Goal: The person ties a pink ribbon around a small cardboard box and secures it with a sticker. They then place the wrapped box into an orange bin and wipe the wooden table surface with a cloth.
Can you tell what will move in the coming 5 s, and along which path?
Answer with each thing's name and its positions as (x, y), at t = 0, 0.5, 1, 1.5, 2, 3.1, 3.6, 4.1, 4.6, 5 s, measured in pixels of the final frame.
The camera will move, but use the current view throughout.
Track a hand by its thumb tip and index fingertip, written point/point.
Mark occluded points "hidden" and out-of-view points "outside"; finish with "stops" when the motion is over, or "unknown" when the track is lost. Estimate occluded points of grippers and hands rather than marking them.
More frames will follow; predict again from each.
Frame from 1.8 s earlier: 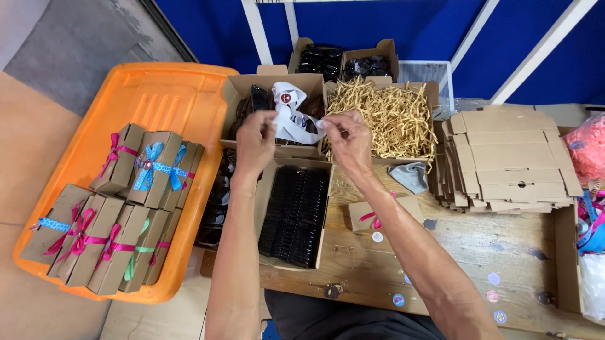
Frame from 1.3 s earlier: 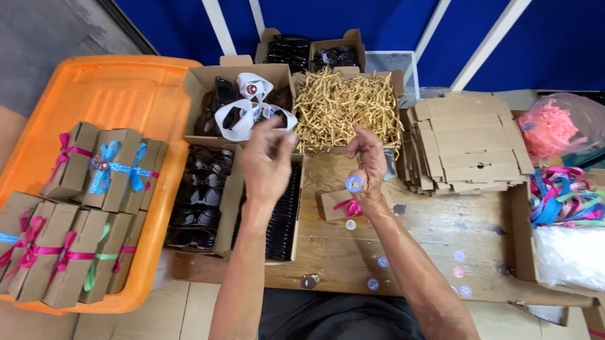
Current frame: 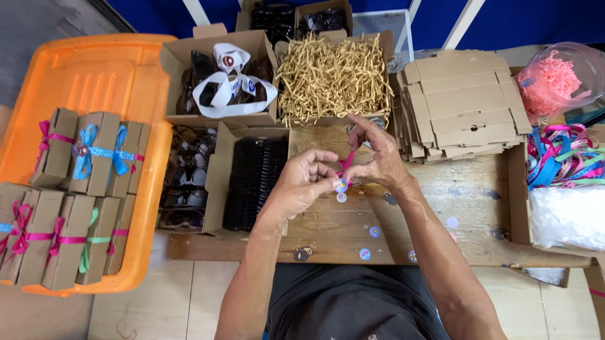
round blue sticker: (340, 185) (338, 158) (343, 163) (345, 164) (360, 161) (343, 192) (340, 168) (340, 156) (324, 151) (338, 164)
left hand: (338, 183)/(336, 158) (319, 166)/(319, 152) (313, 171)/(323, 157) (321, 171)/(326, 159) (323, 169)/(318, 156) (341, 188)/(340, 168) (334, 169)/(330, 159) (309, 176)/(323, 152) (318, 176)/(318, 150) (328, 179)/(327, 162)
right hand: (344, 181)/(351, 116) (352, 161)/(361, 145) (351, 160)/(359, 150) (352, 163)/(366, 154) (365, 159)/(382, 149) (347, 186)/(345, 163) (357, 158)/(367, 140) (353, 157)/(366, 150) (363, 154)/(376, 147) (356, 162)/(369, 153)

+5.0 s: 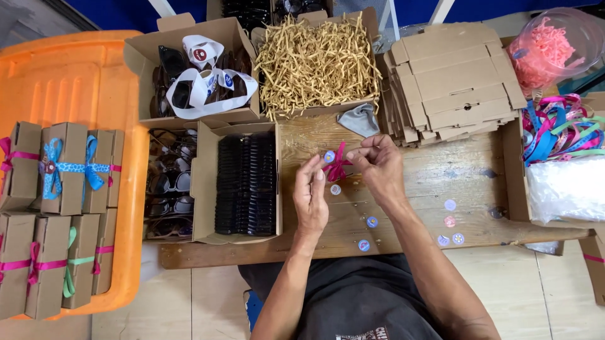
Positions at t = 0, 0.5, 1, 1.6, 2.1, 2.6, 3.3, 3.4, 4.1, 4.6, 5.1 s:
round blue sticker: (329, 157) (335, 154) (343, 160) (338, 164) (338, 161) (339, 162) (337, 160) (335, 161) (338, 160) stops
left hand: (320, 173)/(318, 156) (325, 178)/(322, 155) (332, 173)/(333, 164) (334, 175)/(335, 171) (332, 183)/(340, 165) (333, 177)/(332, 159) (331, 185)/(328, 165) (331, 184)/(328, 165) (335, 179)/(331, 162) (319, 176)/(317, 160) (317, 173)/(313, 159)
right hand: (348, 153)/(361, 143) (341, 153)/(355, 144) (350, 159)/(362, 148) (343, 161)/(353, 150) (341, 162)/(351, 153) (344, 162)/(343, 153) (332, 191)/(337, 159) (331, 193)/(333, 162) (335, 192)/(336, 163) (333, 191)/(338, 158) (331, 194)/(336, 157)

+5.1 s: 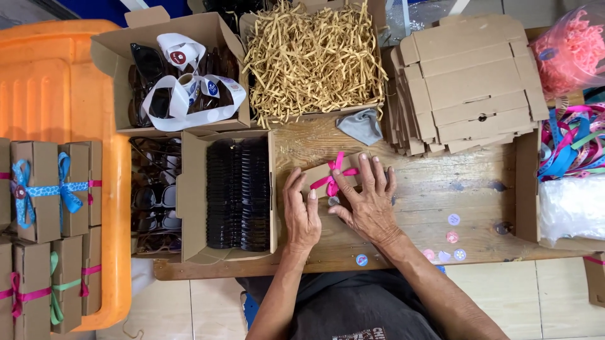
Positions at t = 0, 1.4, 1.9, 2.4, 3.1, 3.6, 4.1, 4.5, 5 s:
round blue sticker: (336, 172) hidden (336, 182) (340, 184) (351, 214) (82, 180) outside outside hidden
small cardboard box with pink ribbon: (335, 174) (334, 175) (335, 178) (338, 180) (353, 208) (94, 174) outside stops
left hand: (310, 192)/(307, 175) (331, 179)/(303, 162) (306, 180)/(300, 164) (317, 198)/(300, 174) (328, 242)/(304, 223) (103, 234)/(21, 244) (27, 227)/outside (33, 229)/outside (197, 191)/(143, 182)
right hand: (326, 211)/(332, 172) (336, 193)/(333, 174) (363, 186)/(368, 163) (339, 196)/(340, 172) (395, 196)/(398, 184) (120, 157)/(110, 127) outside (27, 201)/(5, 155) (345, 186)/(340, 175)

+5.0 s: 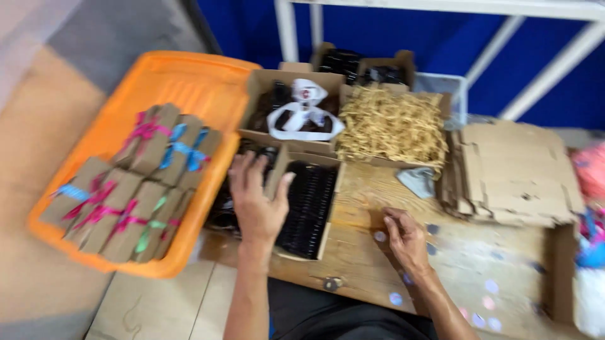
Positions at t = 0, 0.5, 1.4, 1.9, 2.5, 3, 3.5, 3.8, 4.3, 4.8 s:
flat cardboard box blank: (518, 170) (518, 170) (518, 170) (511, 163) (508, 165) (425, 218) (396, 246) (392, 240) (389, 228) (388, 230)
small grey-blue cloth: (417, 181) (417, 181) (417, 181) (417, 181) (417, 181) (417, 181) (400, 175) (395, 177) (400, 198) (399, 183)
left hand: (291, 176)/(264, 157) (368, 201)/(360, 182) (374, 195)/(372, 186) (377, 194)/(374, 186) (376, 194)/(374, 186) (356, 190)/(365, 176) (376, 217)/(373, 193) (369, 212)/(369, 196) (371, 224)/(357, 203) (380, 234)/(357, 205)
right hand: (387, 217)/(384, 208) (467, 218)/(463, 215) (467, 195)/(475, 194) (471, 186)/(486, 180) (477, 188)/(484, 189) (403, 261)/(407, 263) (398, 184)/(397, 178) (394, 180)/(393, 180) (371, 222)/(388, 199) (365, 202)/(393, 181)

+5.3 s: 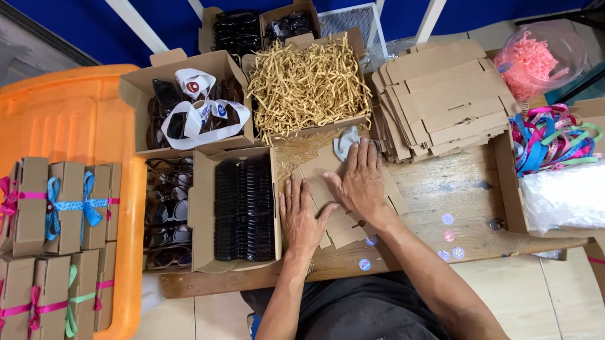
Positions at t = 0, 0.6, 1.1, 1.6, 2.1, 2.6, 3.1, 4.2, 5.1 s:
small grey-blue cloth: (354, 145) (347, 150) (310, 173) (305, 181) (310, 185) (311, 183) (362, 169) (329, 158) (350, 148)
left hand: (338, 205)/(306, 181) (337, 206)/(296, 175) (331, 206)/(290, 177) (322, 203)/(283, 179) (326, 207)/(282, 178) (323, 203)/(282, 178) (339, 205)/(283, 175) (332, 204)/(307, 178) (338, 205)/(305, 179)
right hand: (321, 177)/(355, 147) (313, 185)/(341, 148) (302, 212)/(300, 171) (302, 231)/(296, 187) (301, 236)/(301, 194) (300, 237)/(302, 194) (344, 193)/(361, 166) (300, 193)/(316, 159) (320, 174)/(349, 143)

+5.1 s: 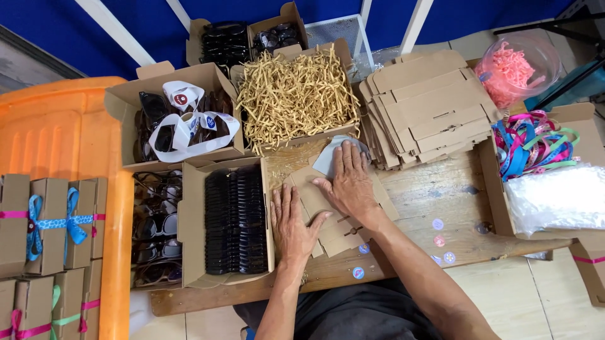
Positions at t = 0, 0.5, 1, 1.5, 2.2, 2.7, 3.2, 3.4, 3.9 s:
flat cardboard box blank: (341, 204) (341, 202) (336, 200) stops
small grey-blue cloth: (339, 157) (355, 177) (354, 178) (353, 179) (293, 203) (303, 200) (307, 216) (295, 202) (348, 173)
left hand: (329, 213)/(296, 188) (316, 190)/(298, 183) (316, 179)/(311, 169) (311, 177)/(305, 171) (309, 174)/(302, 169) stops
right hand: (310, 183)/(338, 151) (328, 209)/(352, 173) (326, 207)/(351, 173) (325, 202)/(351, 174) (270, 251)/(282, 201) (284, 242)/(294, 194) (287, 264)/(298, 213) (276, 245)/(287, 197) (325, 204)/(347, 167)

